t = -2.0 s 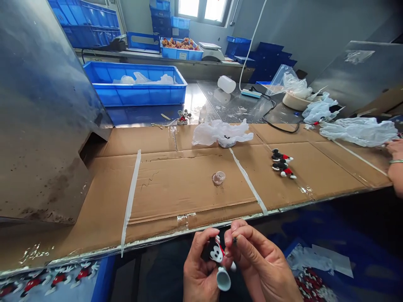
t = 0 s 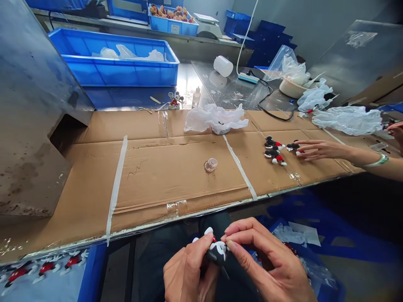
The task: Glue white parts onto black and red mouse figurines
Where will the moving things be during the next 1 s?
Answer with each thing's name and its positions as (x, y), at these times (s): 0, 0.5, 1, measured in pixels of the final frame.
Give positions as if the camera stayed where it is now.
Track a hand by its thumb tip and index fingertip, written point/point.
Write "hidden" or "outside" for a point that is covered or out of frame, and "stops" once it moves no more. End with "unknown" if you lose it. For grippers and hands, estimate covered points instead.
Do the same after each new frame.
left hand: (217, 252)/(212, 236) (218, 251)/(214, 238) (219, 255)/(214, 244)

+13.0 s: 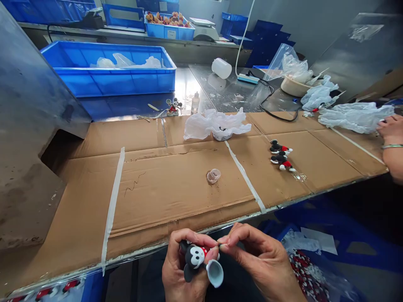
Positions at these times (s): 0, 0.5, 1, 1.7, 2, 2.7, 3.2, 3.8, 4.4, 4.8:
black and red mouse figurine: (197, 257) (198, 262) (203, 257) (200, 258) (181, 232) (180, 229) (181, 228) (190, 251) (188, 251) (192, 255)
thin glue applicator stick: (220, 245) (220, 249) (222, 240) (224, 244) (225, 174) (216, 175) (218, 178) (222, 178) (224, 172) (225, 216)
left hand: (216, 245)/(200, 243) (216, 247)/(198, 248) (221, 247)/(204, 241) (214, 247)/(201, 240) (188, 226)/(175, 207) (188, 231)/(173, 215) (187, 228)/(175, 214) (200, 254)/(179, 238) (196, 252)/(177, 238) (199, 254)/(178, 242)
right hand: (221, 244)/(228, 250) (218, 245)/(217, 254) (224, 236)/(224, 243) (224, 236)/(226, 247) (228, 172)/(225, 176) (216, 171)/(218, 177) (220, 174)/(220, 181) (226, 179)/(225, 183) (225, 169)/(225, 174) (226, 213)/(225, 217)

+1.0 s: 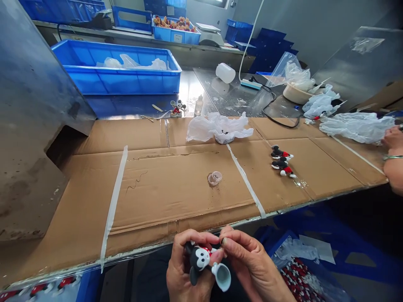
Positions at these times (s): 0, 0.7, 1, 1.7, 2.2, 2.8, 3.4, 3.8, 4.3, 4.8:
black and red mouse figurine: (202, 258) (199, 259) (180, 232) (180, 229) (180, 228) (189, 252) (187, 251) (191, 255) (203, 271) (205, 283)
thin glue applicator stick: (221, 242) (224, 245) (226, 177) (217, 177) (218, 180) (223, 180) (224, 174) (226, 218) (215, 269) (216, 277)
left hand: (220, 249)/(204, 242) (213, 248)/(200, 241) (188, 226)/(176, 207) (188, 232)/(173, 215) (186, 229)/(175, 214) (200, 255)/(179, 238) (195, 252)/(176, 238) (199, 255)/(177, 242) (204, 268)/(200, 266) (204, 277)/(203, 272)
right hand: (223, 238)/(223, 245) (224, 237)/(225, 249) (229, 175)/(226, 178) (218, 173)/(219, 180) (221, 176)/(221, 183) (227, 181)/(226, 186) (226, 171)/(225, 176) (227, 215)/(226, 219) (218, 268)/(217, 278) (220, 277)/(219, 287)

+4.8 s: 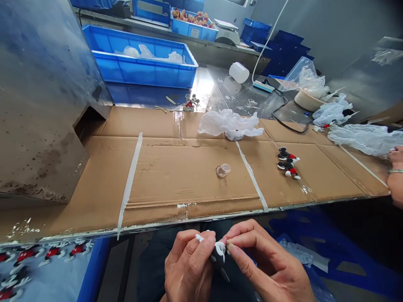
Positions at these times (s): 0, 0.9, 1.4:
left hand: (215, 248)/(217, 240) (216, 256)/(222, 246) (212, 246)/(216, 231)
right hand: (231, 246)/(230, 254) (229, 248)/(228, 258) (234, 242)/(227, 241)

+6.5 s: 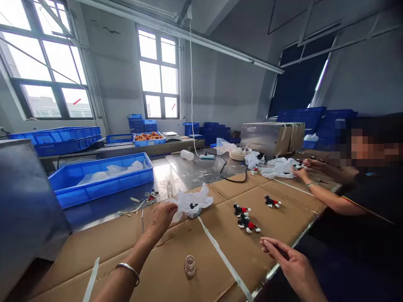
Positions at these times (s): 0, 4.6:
thin glue applicator stick: (261, 242) (238, 240)
right hand: (263, 232)/(259, 235) (237, 236)/(234, 242)

